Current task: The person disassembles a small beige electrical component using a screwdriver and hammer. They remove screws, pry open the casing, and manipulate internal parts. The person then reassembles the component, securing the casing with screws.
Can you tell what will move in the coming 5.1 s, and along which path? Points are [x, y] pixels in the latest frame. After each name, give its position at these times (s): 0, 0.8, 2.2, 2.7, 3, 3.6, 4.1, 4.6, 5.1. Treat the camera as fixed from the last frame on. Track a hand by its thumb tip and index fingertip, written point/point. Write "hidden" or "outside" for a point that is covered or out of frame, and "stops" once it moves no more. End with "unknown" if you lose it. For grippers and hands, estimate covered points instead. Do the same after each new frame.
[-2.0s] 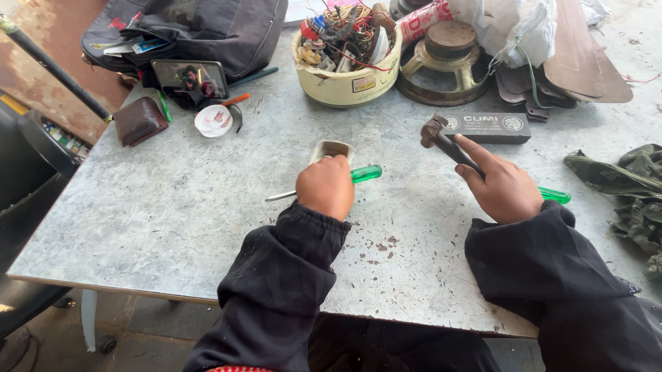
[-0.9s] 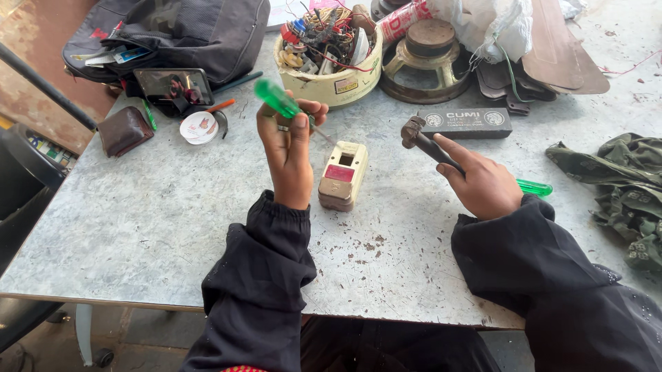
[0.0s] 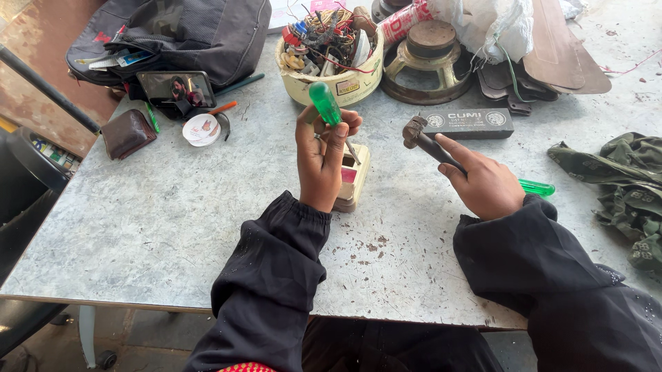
large green-handled screwdriver: [331, 116] [338, 113] [352, 120] [339, 119] [341, 120] [347, 118] stops
claw hammer with dark handle: [444, 157] [443, 159] hidden outside outside [546, 23] [510, 31] [472, 39] [434, 46]
left hand: [343, 126]/[330, 102] [348, 126]/[338, 101] [362, 135]/[369, 127] [354, 134]/[362, 125] [356, 135]/[362, 124] [359, 135]/[366, 125] [360, 135]/[368, 127] stops
right hand: [440, 169]/[441, 135] [439, 170]/[440, 136] [462, 63]/[445, 22] [541, 6]/outside [543, 23]/outside [546, 56]/outside [466, 81]/[462, 40] [434, 73]/[425, 19] [451, 73]/[433, 39]

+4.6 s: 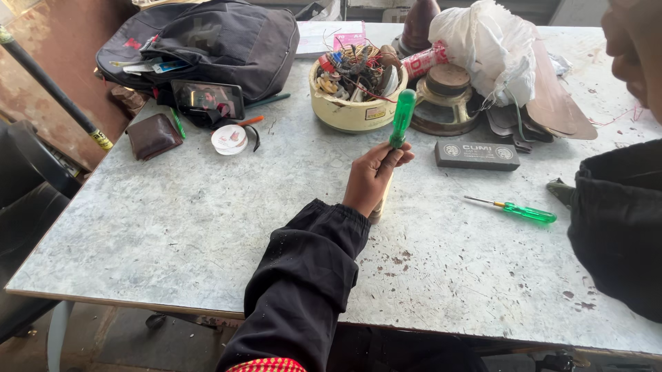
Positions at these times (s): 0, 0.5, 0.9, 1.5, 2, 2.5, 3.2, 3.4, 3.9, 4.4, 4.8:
large green-handled screwdriver: [397, 136] [418, 134] [427, 134] [405, 138] [405, 138] [407, 138] [334, 132] [344, 138] [406, 145] stops
claw hammer with dark handle: [526, 79] [497, 82] [487, 78] [531, 38] [483, 97] [482, 96] [435, 182] [445, 183] [440, 177] stops
beige switch casing with red label: [382, 202] [382, 202] [382, 202] [382, 202] [382, 202] [382, 202] [382, 202] [382, 202] [382, 202] [389, 191] [386, 170]
small green screwdriver with yellow collar: [515, 210] [515, 210] [515, 210] [515, 210] [515, 210] [515, 210] [515, 210] [515, 210] [515, 210] [509, 174] [447, 204]
left hand: [400, 155]/[407, 146] [398, 154]/[406, 148] [400, 156]/[407, 149] [399, 155]/[407, 147] [399, 155]/[405, 147] [398, 157]/[407, 150] [323, 155]/[324, 149] [324, 163]/[320, 156] [380, 167]/[345, 170] [401, 188]/[353, 163] [385, 176]/[360, 148]
right hand: [495, 104]/[486, 61] [506, 105]/[490, 78] [486, 105]/[468, 60] [542, 80]/[532, 9] [501, 109]/[484, 46] [491, 112]/[483, 55] [448, 200]/[423, 172] [445, 198]/[430, 174] [505, 193]/[505, 188] [502, 173]/[501, 165] [440, 194]/[429, 195]

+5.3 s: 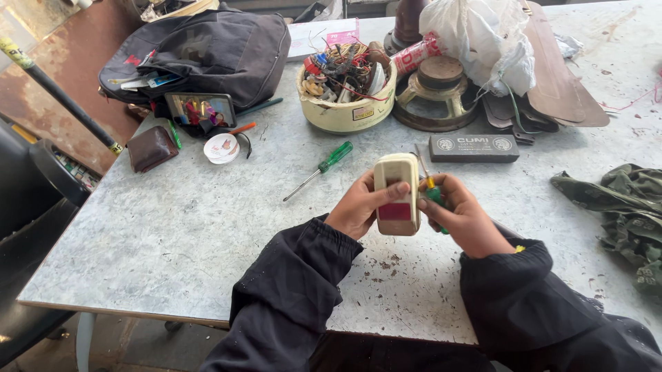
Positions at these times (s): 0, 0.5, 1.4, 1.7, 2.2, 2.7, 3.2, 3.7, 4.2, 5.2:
beige switch casing with red label: [397, 194] [363, 169] [369, 174] [371, 179] [371, 178] [371, 177] [369, 174] [372, 176] [372, 179] [369, 173]
small green screwdriver with yellow collar: [434, 194] [425, 199] [432, 201] [432, 202] [427, 201] [429, 204] [411, 192] [430, 201] [413, 193] [461, 191]
left hand: [402, 187]/[403, 168] [361, 156]/[354, 149] [374, 174]/[370, 153] [377, 177]/[373, 156] [387, 187]/[383, 170] [386, 191]/[385, 180] [382, 189]/[382, 172] [383, 187]/[381, 168] [380, 196]/[379, 175] [364, 175]/[363, 151]
right hand: [422, 202]/[423, 190] [421, 208]/[411, 180] [429, 214]/[416, 188] [428, 212]/[417, 187] [433, 205]/[417, 189] [427, 212]/[414, 188] [425, 217]/[412, 190] [431, 208]/[418, 193] [424, 215]/[413, 190] [441, 197]/[438, 175]

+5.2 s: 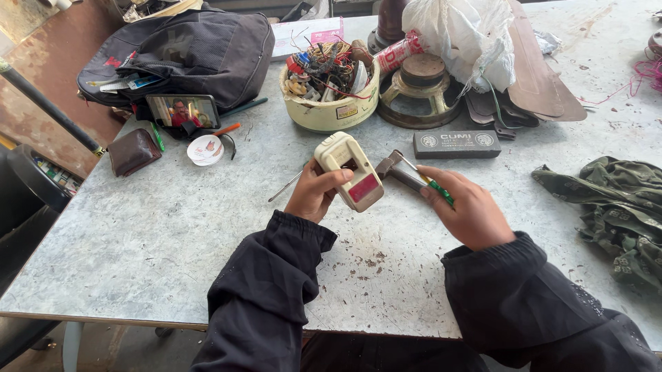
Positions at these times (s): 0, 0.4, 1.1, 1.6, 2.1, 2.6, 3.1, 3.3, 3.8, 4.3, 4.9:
beige switch casing with red label: [350, 172] [348, 172] [355, 179] [361, 185] [361, 186] [360, 167] [389, 176] [382, 179] stops
small green screwdriver with yellow collar: [435, 187] [456, 182] [468, 185] stops
left hand: [346, 174]/[346, 149] [344, 174]/[345, 146] [351, 178]/[353, 150] [357, 177]/[360, 157] [358, 178]/[359, 160] [352, 161]/[353, 149] [361, 165]/[357, 147] [372, 179]/[358, 156] [363, 175]/[371, 166] [368, 190]/[374, 163] [368, 201]/[373, 164]
right hand: [423, 193]/[421, 171] [459, 185]/[449, 171] [415, 196]/[412, 181] [412, 199]/[408, 182] [414, 201]/[411, 179] [380, 226]/[393, 167] [403, 197]/[404, 166] [399, 199]/[397, 174] [407, 203]/[402, 165] stops

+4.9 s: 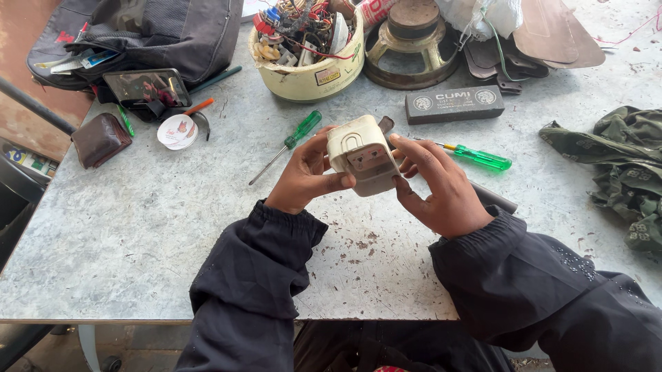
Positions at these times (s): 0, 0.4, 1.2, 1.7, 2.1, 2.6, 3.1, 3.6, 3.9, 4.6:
large green-handled screwdriver: [291, 143] [291, 143] [291, 143] [291, 143] [280, 122] [293, 125] [336, 142] [334, 138] stops
claw hammer with dark handle: [484, 194] [484, 194] [484, 194] [484, 194] [484, 194] [484, 194] [484, 194] [484, 194] [484, 194] [414, 161]
beige switch casing with red label: [364, 156] [366, 157] [363, 167] [353, 177] [352, 184] [343, 208] [358, 206] stops
left hand: [353, 185]/[358, 140] [359, 191]/[361, 143] [347, 153]/[339, 129] [297, 134]/[281, 118] [281, 128]/[274, 114] [303, 131]/[301, 98] [345, 148]/[343, 117] [343, 145]/[339, 115] [341, 145]/[337, 114] [345, 143]/[347, 121]
right hand: [396, 183]/[392, 136] [397, 178]/[391, 131] [392, 190]/[378, 152] [391, 193]/[372, 180] [399, 199]/[380, 199] [372, 226]/[371, 193] [373, 225]/[369, 177] [375, 226]/[369, 176] [374, 227]/[369, 176] [415, 175]/[415, 146]

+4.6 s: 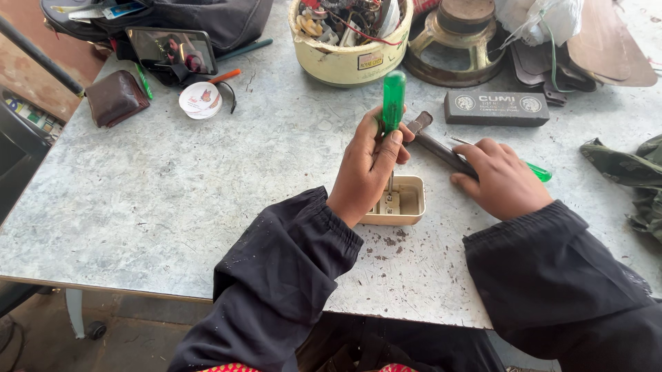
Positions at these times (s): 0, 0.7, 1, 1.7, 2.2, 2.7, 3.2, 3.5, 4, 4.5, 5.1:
large green-handled screwdriver: [391, 125] [380, 141] [375, 151] [388, 152] [390, 160] [397, 155] [370, 122] [372, 128] [394, 137] [429, 135] [441, 148]
claw hammer with dark handle: [457, 162] [541, 87] [507, 88] hidden hidden [478, 138] [454, 155] [486, 173] stops
beige switch casing with red label: [393, 202] [393, 202] [393, 202] [393, 202] [393, 202] [393, 202] [393, 202] [400, 216] [407, 222] [415, 222] [416, 225]
left hand: [397, 134]/[401, 111] [406, 141]/[409, 115] [408, 150]/[409, 122] [410, 159]/[415, 132] [418, 165]/[426, 148] [423, 165]/[429, 135] [401, 137]/[399, 118] [407, 142]/[405, 119] [419, 156]/[419, 135] [426, 160]/[427, 142] [438, 173]/[441, 151]
right hand: [455, 177]/[457, 147] [538, 136]/[547, 81] [512, 122]/[503, 54] [529, 148]/[520, 71] [532, 159]/[523, 85] [480, 156]/[470, 111] [440, 165]/[437, 140] [431, 191]/[422, 172] [444, 193]/[432, 171] [446, 196]/[438, 170] [446, 194]/[443, 179]

